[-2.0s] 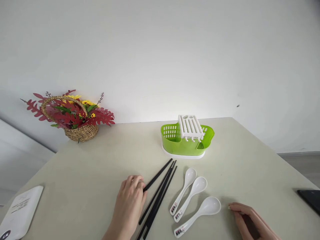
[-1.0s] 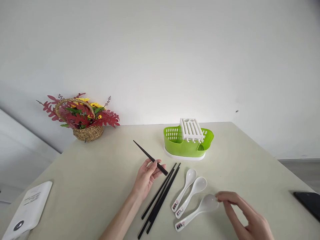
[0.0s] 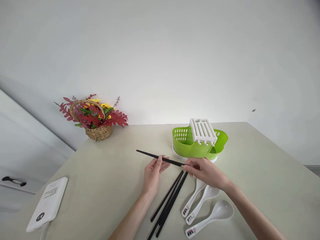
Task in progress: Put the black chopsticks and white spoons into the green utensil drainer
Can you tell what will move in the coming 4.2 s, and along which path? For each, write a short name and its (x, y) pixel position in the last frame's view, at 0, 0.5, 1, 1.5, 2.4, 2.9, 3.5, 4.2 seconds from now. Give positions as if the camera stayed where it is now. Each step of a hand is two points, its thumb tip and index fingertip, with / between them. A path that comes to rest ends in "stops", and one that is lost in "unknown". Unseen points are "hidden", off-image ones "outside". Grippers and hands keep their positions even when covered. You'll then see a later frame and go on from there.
pair of black chopsticks: (162, 159) (171, 160) (171, 161) (171, 161) (170, 161) (155, 149) (183, 122) (186, 125)
left hand: (161, 158)/(165, 157) (160, 157)/(162, 158) (160, 158)/(162, 158) (160, 158)/(162, 159) (160, 158)/(162, 159) (142, 147)/(142, 147) (187, 116)/(183, 119) (193, 118)/(187, 122)
right hand: (183, 166)/(191, 175) (195, 166)/(201, 174) (195, 166)/(200, 174) (196, 166)/(199, 173) (195, 167)/(196, 175) (204, 162)/(197, 158) (229, 164)/(215, 152) (225, 160)/(211, 151)

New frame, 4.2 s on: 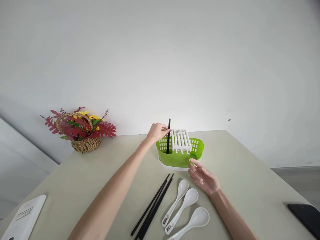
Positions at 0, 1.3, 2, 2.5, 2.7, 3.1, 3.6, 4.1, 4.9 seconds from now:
pair of black chopsticks: (151, 203) (151, 203) (138, 193) (121, 183) (121, 183) (119, 185) (130, 179) (118, 175) (137, 177)
left hand: (175, 131)/(170, 134) (156, 186)/(155, 189) (148, 184)/(147, 185) (131, 173)/(131, 176) (131, 174)/(131, 176) (130, 175)/(132, 176) (132, 178)/(133, 174) (118, 174)/(124, 177) (131, 169)/(133, 176)
right hand: (201, 169)/(191, 161) (192, 171)/(185, 166) stops

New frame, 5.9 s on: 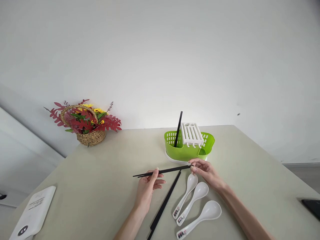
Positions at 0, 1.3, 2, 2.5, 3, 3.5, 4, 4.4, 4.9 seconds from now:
pair of black chopsticks: (163, 171) (164, 173) (164, 170) (163, 169) (163, 169) (163, 168) (161, 165) (152, 133) (172, 131)
left hand: (159, 169)/(159, 174) (162, 170)/(162, 176) (157, 168)/(160, 170) (157, 167)/(158, 171) (157, 167)/(159, 170) (156, 168)/(158, 168) (152, 163)/(152, 167) (149, 133)/(148, 137) (178, 125)/(171, 129)
right hand: (192, 168)/(189, 164) (187, 172)/(191, 173) (190, 166)/(192, 172) (191, 165)/(191, 170) (191, 165)/(189, 167) (190, 167)/(189, 169) (192, 167)/(189, 169) (198, 161)/(193, 164) (200, 160)/(193, 162)

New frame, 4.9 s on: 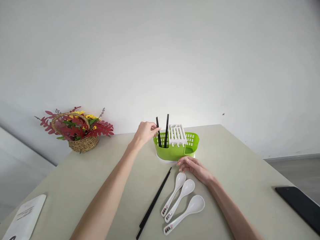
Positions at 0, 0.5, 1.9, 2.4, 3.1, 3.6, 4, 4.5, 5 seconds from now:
pair of black chopsticks: (154, 202) (154, 202) (150, 197) (123, 172) (121, 160) (134, 167) (149, 167) (152, 168) (153, 167)
left hand: (165, 128)/(159, 133) (167, 129)/(164, 131) (159, 186)/(157, 179) (131, 165)/(131, 167) (126, 154)/(125, 161) (134, 157)/(137, 164) (145, 162)/(148, 166) (150, 165)/(156, 168) (152, 165)/(158, 168)
right hand: (186, 159)/(180, 163) (186, 159)/(180, 162) (184, 160)/(181, 164) (184, 160)/(181, 164) (184, 160)/(180, 164) (184, 161)/(180, 165) (181, 164)/(178, 165) (178, 168)/(174, 167) (178, 164)/(177, 166)

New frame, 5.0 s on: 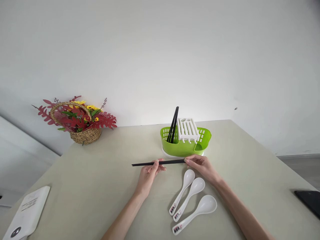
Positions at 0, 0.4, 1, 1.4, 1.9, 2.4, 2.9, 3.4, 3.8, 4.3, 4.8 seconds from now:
pair of black chopsticks: (160, 163) (160, 162) (161, 162) (161, 163) (161, 162) (161, 162) (162, 159) (160, 153) (141, 115) (161, 124) (165, 125)
left hand: (158, 161)/(164, 163) (158, 161)/(163, 161) (158, 160)/(164, 161) (159, 161)/(164, 161) (159, 161)/(163, 161) (158, 161)/(163, 162) (154, 159)/(158, 162) (152, 151)/(152, 158) (140, 113)/(139, 118) (168, 118)/(159, 125) (174, 121)/(165, 126)
right hand: (186, 161)/(184, 161) (187, 160)/(185, 161) (188, 159)/(186, 161) (188, 159)/(186, 161) (190, 156)/(188, 164) (188, 160)/(186, 162) (188, 160)/(188, 164) (188, 161)/(186, 163) (190, 158)/(187, 155) (189, 157)/(185, 155) (190, 155)/(184, 156)

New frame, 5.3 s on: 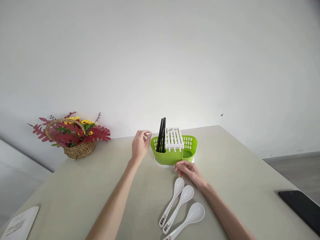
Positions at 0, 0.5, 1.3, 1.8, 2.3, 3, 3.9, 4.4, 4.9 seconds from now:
large white spoon: (186, 222) (186, 222) (185, 224) (179, 227) (153, 139) (151, 146) hidden hidden (154, 149)
left hand: (151, 134)/(151, 134) (147, 163)/(148, 167) (149, 168)/(150, 174) (149, 169)/(150, 176) (149, 172)/(151, 177) (150, 173)/(151, 179) stops
right hand: (178, 165)/(175, 168) (178, 167)/(177, 171) (195, 207)/(196, 210) (189, 203)/(195, 215) (170, 124)/(169, 125) (155, 136)/(157, 139) (152, 145)/(154, 146) (150, 145)/(151, 144) (147, 141)/(152, 138)

